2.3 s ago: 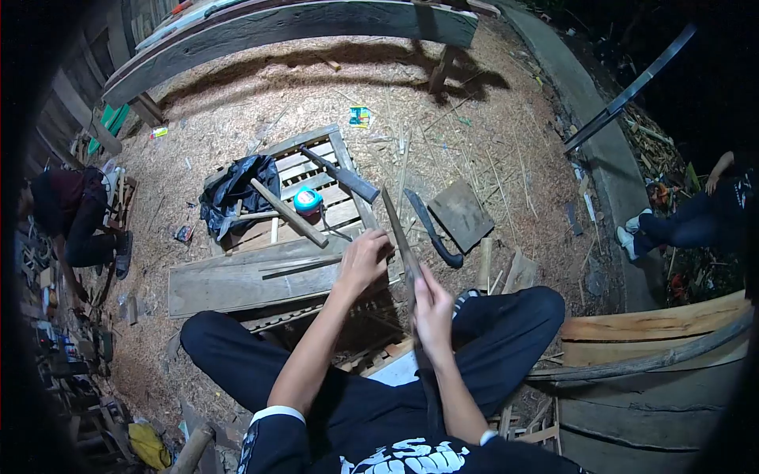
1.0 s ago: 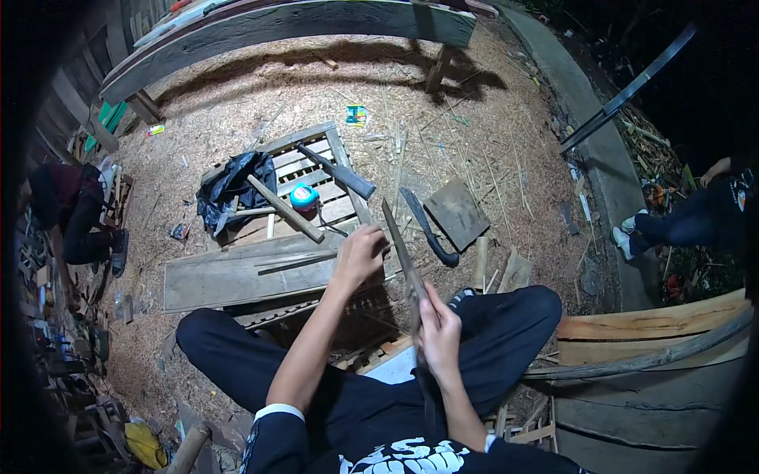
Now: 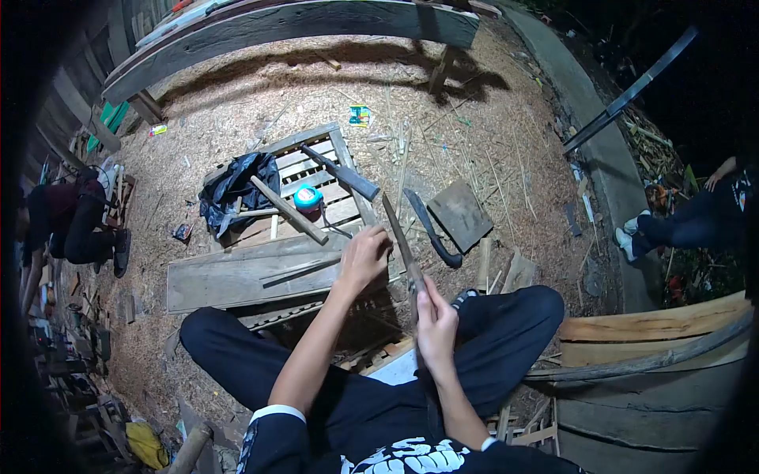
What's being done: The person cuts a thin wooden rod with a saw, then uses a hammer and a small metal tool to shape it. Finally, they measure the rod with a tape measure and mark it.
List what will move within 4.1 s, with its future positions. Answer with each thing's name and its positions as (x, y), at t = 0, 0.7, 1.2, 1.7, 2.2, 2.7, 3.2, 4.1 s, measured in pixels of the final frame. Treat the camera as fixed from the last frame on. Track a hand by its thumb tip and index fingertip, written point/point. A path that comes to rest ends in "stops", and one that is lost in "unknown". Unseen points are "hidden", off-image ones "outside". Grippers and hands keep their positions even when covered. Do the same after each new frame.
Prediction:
hand saw with brown handle: (407, 256) (421, 234) (354, 230) (313, 200) stops
thin wooden rod: (331, 263) (327, 262) (240, 272) (227, 267) (247, 245) (272, 251) (268, 256) (267, 256)
left hand: (389, 247)/(385, 241) (376, 252)/(378, 240) (285, 256)/(284, 248) (264, 249)/(263, 237) (295, 233)/(302, 219) (321, 244)/(318, 229) (310, 254)/(317, 233) (315, 241)/(316, 225)
right hand: (422, 292)/(427, 272) (436, 294)/(441, 271) (356, 259)/(362, 235) (322, 241)/(319, 218) (335, 222)/(322, 200) (348, 237)/(355, 216) (346, 243)/(352, 221) (345, 231)/(343, 221)

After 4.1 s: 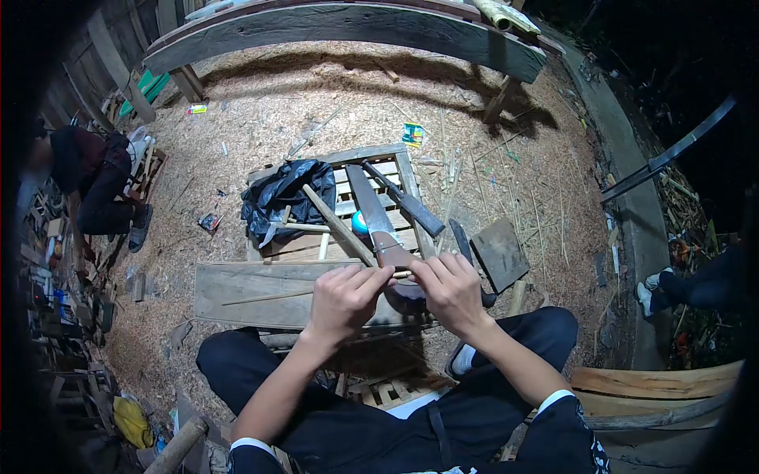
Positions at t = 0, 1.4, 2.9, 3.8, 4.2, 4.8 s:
right hand: (418, 275)/(418, 265) (413, 274)/(406, 265) (407, 276)/(408, 270) (401, 273)/(399, 258) (412, 277)/(406, 265) (417, 273)/(414, 267)

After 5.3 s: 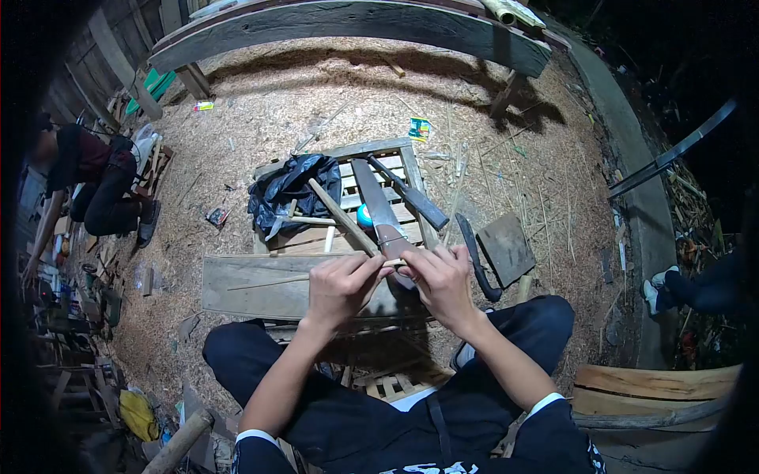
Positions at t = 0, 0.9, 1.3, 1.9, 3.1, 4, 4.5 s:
thin wooden rod: (323, 276) (318, 268) (289, 271) (217, 270) (262, 266) (363, 303) (402, 342)
blue and pink tape measure: (364, 216) (364, 216) (364, 216) (364, 216) (369, 214) (414, 261) (459, 280)
short wooden rod offcut: hidden (414, 293) (410, 275) (305, 217) (301, 210) stops
left hand: (386, 269)/(380, 257) (391, 291)/(379, 278) (360, 280)/(354, 268) (260, 253)/(260, 240) (312, 253)/(314, 235) (381, 270)/(378, 249) (434, 285)/(434, 261)
right hand: (408, 265)/(408, 251) (414, 292)/(405, 281) (414, 291)/(405, 281) (302, 218)/(295, 203) (380, 232)/(373, 199) (416, 274)/(433, 234) (458, 295)/(475, 260)

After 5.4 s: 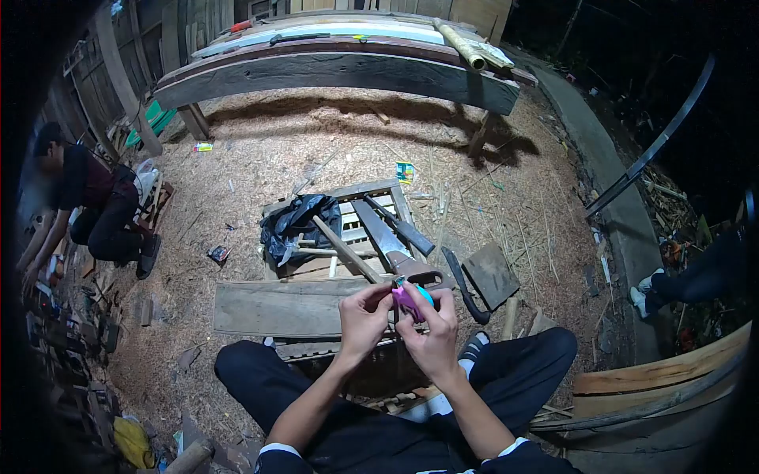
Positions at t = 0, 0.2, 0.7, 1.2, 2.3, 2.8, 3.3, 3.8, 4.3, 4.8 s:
thin wooden rod: (396, 337) (398, 333) (402, 328) (392, 327) (397, 319) (395, 322) stops
blue and pink tape measure: (413, 301) (414, 312) (418, 310) (410, 309) (416, 309) (411, 311) (405, 310) (405, 311) (407, 312) (427, 309)
right hand: (407, 314)/(408, 280) (407, 323)/(407, 288) (408, 321)/(406, 287) (395, 317)/(398, 291) (404, 311)/(408, 291) (399, 312)/(403, 291) (393, 312)/(399, 292) (392, 313)/(399, 293) (393, 313)/(400, 293) (417, 305)/(424, 290)

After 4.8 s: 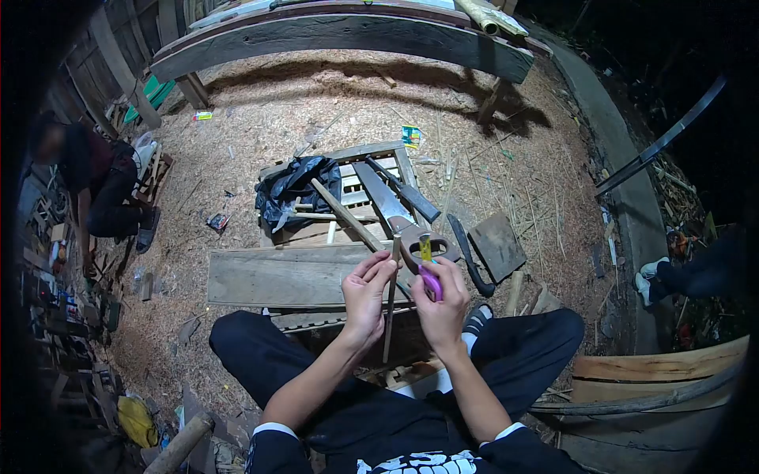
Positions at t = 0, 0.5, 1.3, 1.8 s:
thin wooden rod: (391, 299) (306, 292) (292, 277) (333, 272)
blue and pink tape measure: (431, 281) (440, 271) (356, 200) (356, 200)
left hand: (391, 261)/(386, 248) (327, 265)/(322, 252) (335, 255)/(336, 245) (388, 264)/(389, 253)
right hand: (419, 276)/(427, 260) (428, 269)/(454, 237) (348, 228)/(347, 211) (410, 267)/(406, 254)

